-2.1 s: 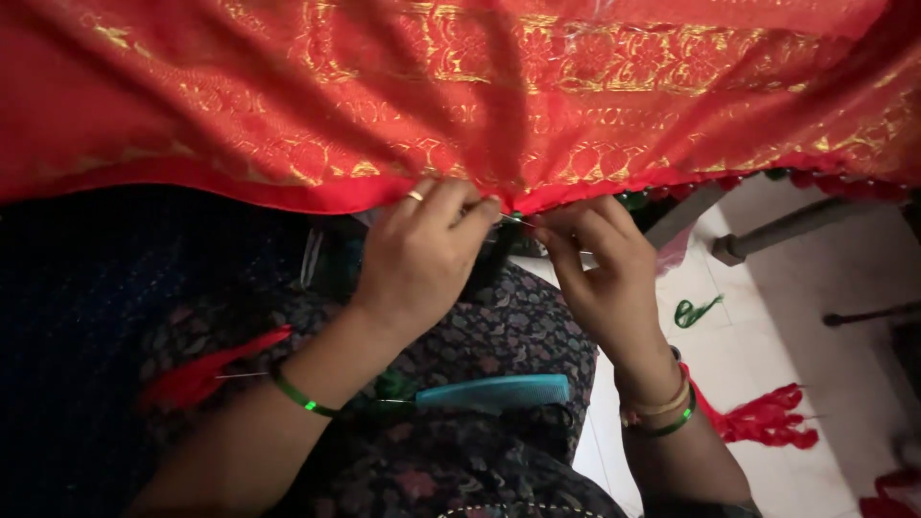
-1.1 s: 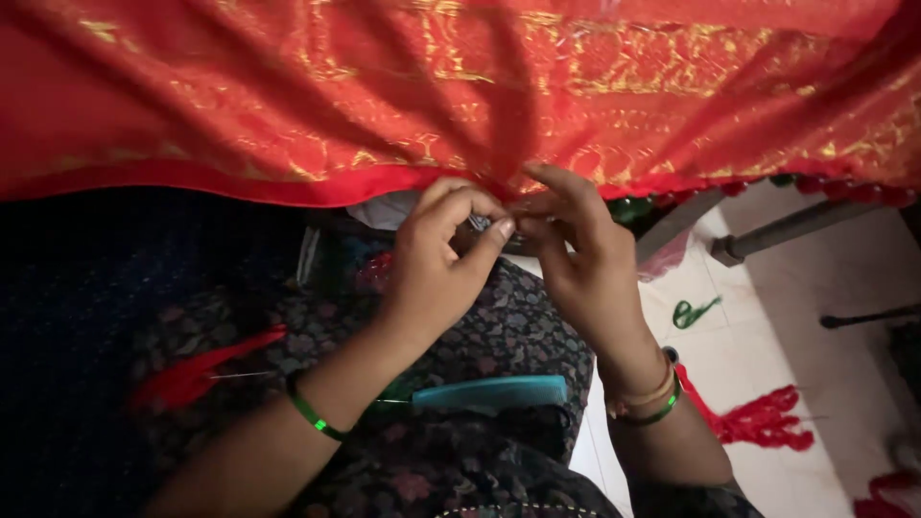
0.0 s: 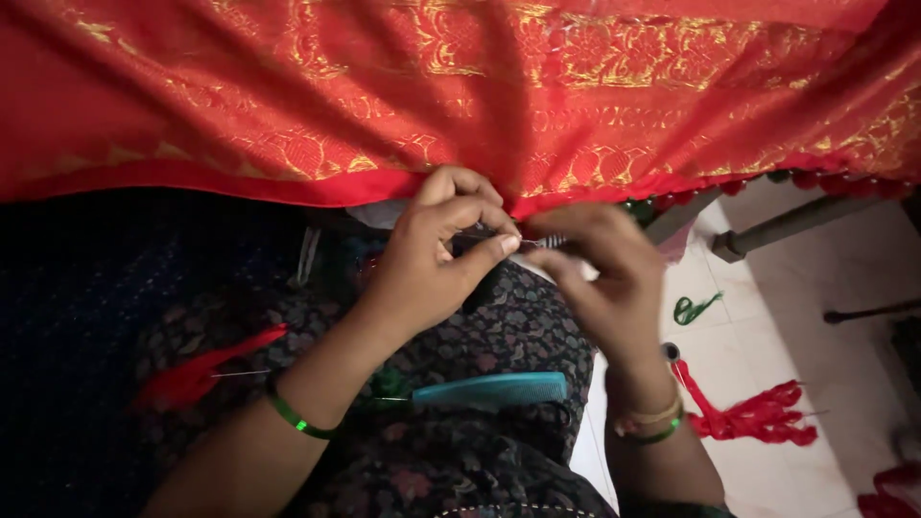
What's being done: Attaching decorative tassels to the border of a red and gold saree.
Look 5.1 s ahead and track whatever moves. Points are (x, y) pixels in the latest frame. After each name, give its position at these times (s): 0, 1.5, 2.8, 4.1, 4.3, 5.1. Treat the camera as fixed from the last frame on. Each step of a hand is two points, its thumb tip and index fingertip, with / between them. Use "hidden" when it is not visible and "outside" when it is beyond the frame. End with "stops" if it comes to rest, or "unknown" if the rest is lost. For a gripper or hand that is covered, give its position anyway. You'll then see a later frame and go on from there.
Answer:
red and gold saree: (468, 94) (398, 122) stops
black-handled scissors: hidden (601, 470) (616, 275) (502, 378) (474, 369) (474, 369)
dark green thread bundle: (489, 273) (464, 260) (480, 218) (450, 278) (442, 281) (544, 297)
left hand: (510, 241)/(504, 235) (474, 224)/(461, 227) (481, 215)/(491, 212) (448, 241)/(463, 247) (434, 236)/(457, 245) (489, 211)/(507, 208)
right hand: (546, 242)/(552, 226) (641, 511)/(621, 473) (639, 340)/(665, 292) (528, 386)/(518, 357) (465, 334)/(468, 290) (558, 259)/(566, 243)

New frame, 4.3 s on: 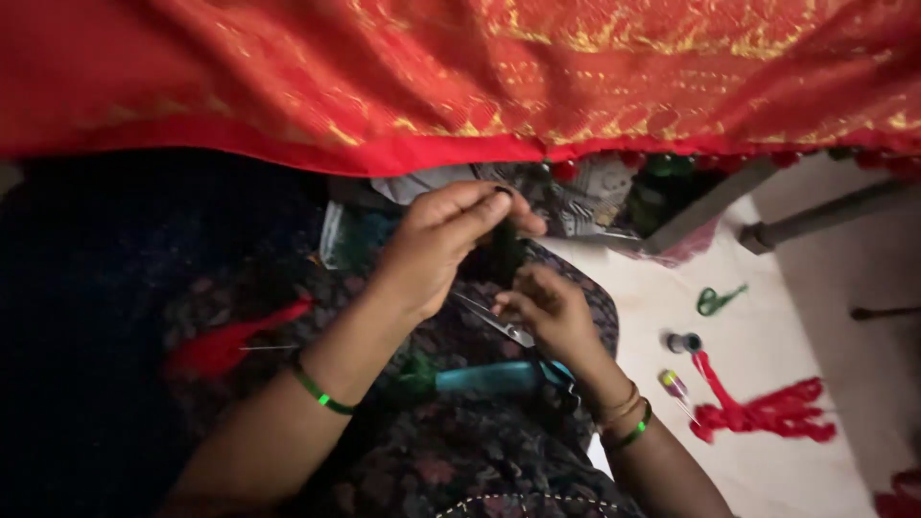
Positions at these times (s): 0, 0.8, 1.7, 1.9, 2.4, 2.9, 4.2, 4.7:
red and gold saree: (482, 75) (482, 75) (489, 84) (500, 83) (391, 66) (400, 78) (493, 76) (478, 144)
dark green thread bundle: (502, 250) (595, 278) (514, 266) (526, 256) (512, 253) (529, 239) (544, 231) (524, 240)
left hand: (497, 204)/(520, 216) (550, 185)/(567, 183) (529, 225)/(529, 210) (537, 218)/(542, 213) (541, 201)/(554, 188) (534, 190)/(557, 194) (544, 220)/(562, 223) (527, 186)/(531, 186)
right hand: (509, 309)/(515, 267) (613, 240)/(623, 224) (561, 234)/(552, 231) (553, 231)/(554, 216) (564, 202)/(567, 199) (593, 167)/(606, 172) (562, 311)/(538, 303) (558, 197)/(541, 200)

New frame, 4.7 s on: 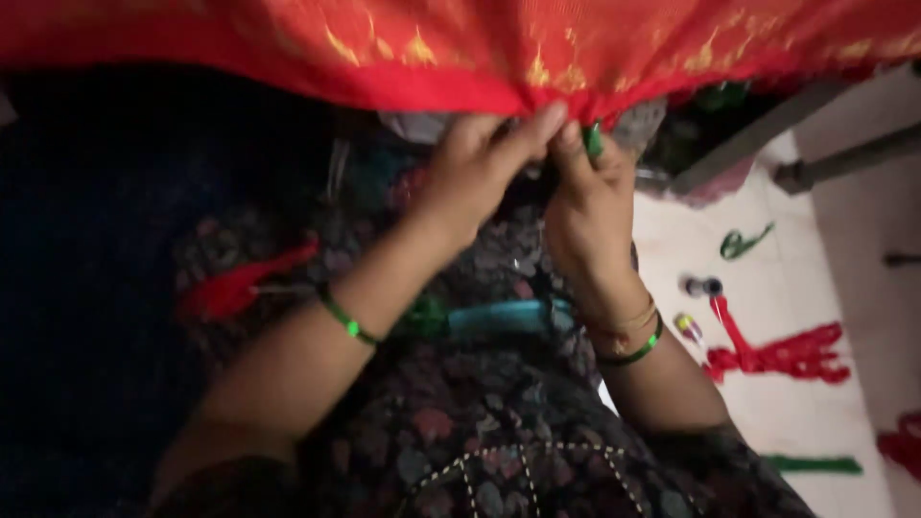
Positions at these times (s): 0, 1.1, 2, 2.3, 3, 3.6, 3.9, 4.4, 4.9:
red and gold saree: (489, 50) (545, 38) (474, 37) (495, 12) (556, 10) outside outside outside outside
blue plastic comb: (509, 318) (519, 305) (587, 173) (681, 182) (746, 191) (568, 279) (463, 310) stops
dark green thread bundle: (532, 180) (530, 176) (484, 189) (516, 168) (540, 179) (529, 181) (550, 157) (516, 193) (521, 186)
left hand: (538, 115)/(542, 115) (568, 95)/(577, 113) (565, 126)/(572, 149) (560, 119)/(568, 142) (575, 126)/(579, 120) (544, 133)/(551, 136) (543, 157)/(554, 164) (556, 145)/(554, 164) (554, 130)/(557, 134)
right hand: (572, 128)/(552, 132) (559, 322)/(537, 291) (610, 216)/(594, 186) (611, 208)/(578, 182) (724, 179)/(735, 183) (610, 260)/(598, 240) (581, 126)/(553, 137) (587, 162)/(557, 195) outside

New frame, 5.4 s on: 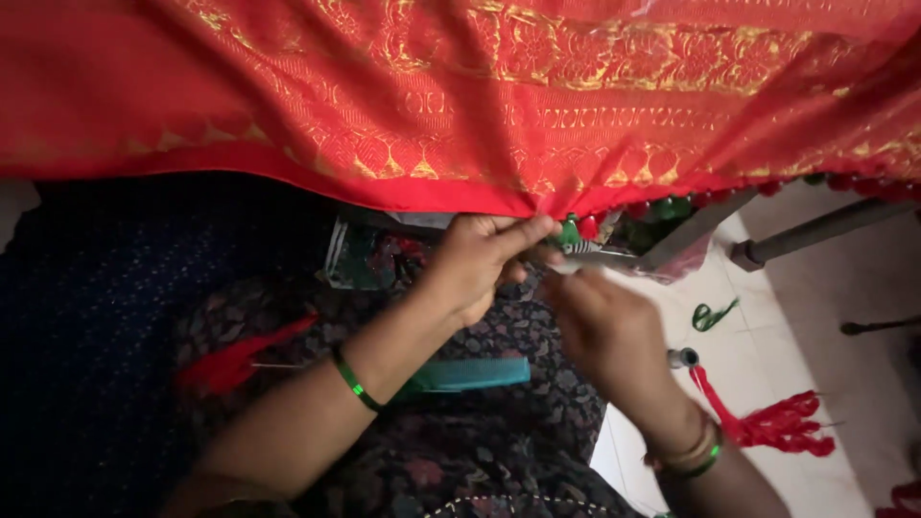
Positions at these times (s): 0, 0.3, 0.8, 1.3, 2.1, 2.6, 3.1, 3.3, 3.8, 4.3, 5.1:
red and gold saree: (478, 101) (462, 110) (471, 126) (469, 128) (466, 126) (480, 113) (467, 100) (469, 99) (445, 87) (441, 128) (435, 136)
dark green thread bundle: (530, 262) (505, 270) (508, 276) (512, 283) (502, 281) (503, 283) (500, 276) (519, 255) (515, 249) (504, 233) hidden
left hand: (541, 225)/(548, 228) (519, 219)/(533, 229) (537, 243)/(546, 254) (532, 232)/(547, 245) (526, 218)/(542, 231) (548, 244)/(552, 248) (541, 246)/(539, 242) (543, 243)/(522, 248) (518, 228)/(521, 222) (517, 207)/(509, 198) (529, 223)/(531, 223)
right hand: (576, 296)/(565, 291) (815, 376)/(806, 343) (539, 306)/(529, 260) (579, 329)/(578, 277) (608, 379)/(612, 295) (628, 206)/(612, 192) (618, 213)/(605, 213) (599, 185)/(572, 179) (496, 218)/(459, 181) (525, 226)/(530, 211) (447, 235)/(454, 231)

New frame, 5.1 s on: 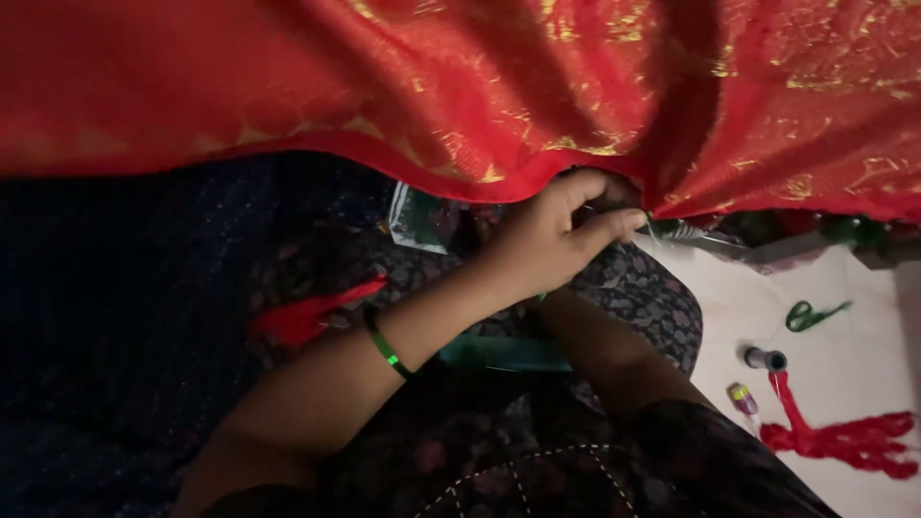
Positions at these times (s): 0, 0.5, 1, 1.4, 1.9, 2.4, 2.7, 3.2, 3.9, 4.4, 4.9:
red and gold saree: (540, 86) (591, 89) (616, 92) (612, 110) (618, 109) (629, 39) (653, 39) (668, 16) (673, 55) (657, 54) (667, 54)
black-handled scissors: hidden hidden hidden (683, 310) (653, 381) stops
dark green thread bundle: hidden hidden hidden (618, 256) (615, 261) (610, 260) (614, 266) (620, 261) (630, 254) (616, 260) (635, 277)
left hand: (638, 218)/(638, 215) (659, 230)/(648, 227) (657, 222)/(649, 217) (662, 223)/(654, 221) (652, 219)/(648, 221) (628, 225)/(629, 227) (634, 232)/(629, 231) (645, 226)/(648, 218) (642, 233)/(625, 217) (617, 224)/(606, 211) (650, 262)/(643, 252)
right hand: (517, 197)/(527, 195) (657, 237)/(659, 240) (558, 228)/(537, 222) (665, 296)/(653, 290) (732, 344)/(733, 342) (677, 246)/(688, 234) (720, 263)/(700, 239) (671, 205)/(671, 187) (669, 223)/(659, 225) (656, 228)/(655, 233) (662, 228)/(672, 228)

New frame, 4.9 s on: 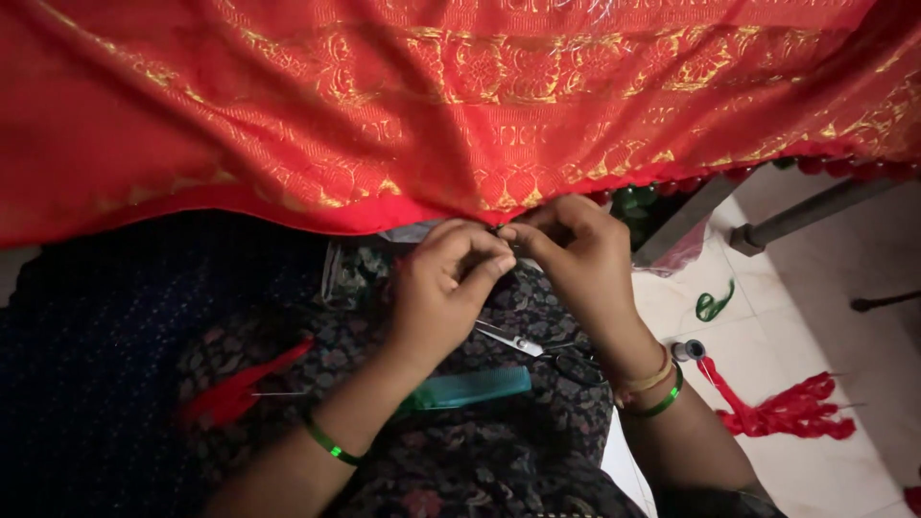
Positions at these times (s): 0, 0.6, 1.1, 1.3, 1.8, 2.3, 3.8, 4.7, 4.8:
red and gold saree: (463, 108) (444, 104) (426, 106) (426, 106) (454, 119) (468, 110) (436, 109) (447, 111) (446, 112)
dark green thread bundle: (504, 273) (493, 277) (488, 278) (486, 279) (493, 282) (506, 289) (482, 286) (483, 265) (483, 267)
left hand: (506, 258)/(499, 251) (505, 260)/(495, 250) (486, 256)/(478, 255) (491, 264)/(487, 256) (509, 289)/(503, 282) (489, 262)/(525, 227) (487, 248)/(483, 247) (499, 264)/(489, 264) (499, 266)/(489, 265)
right hand: (513, 230)/(522, 228) (525, 256)/(510, 241) (510, 256)/(492, 232) (520, 257)/(514, 241) (547, 231)/(562, 229) (529, 277)/(534, 271) (505, 253)/(521, 199) (555, 258)/(557, 246) (574, 251)/(580, 237)

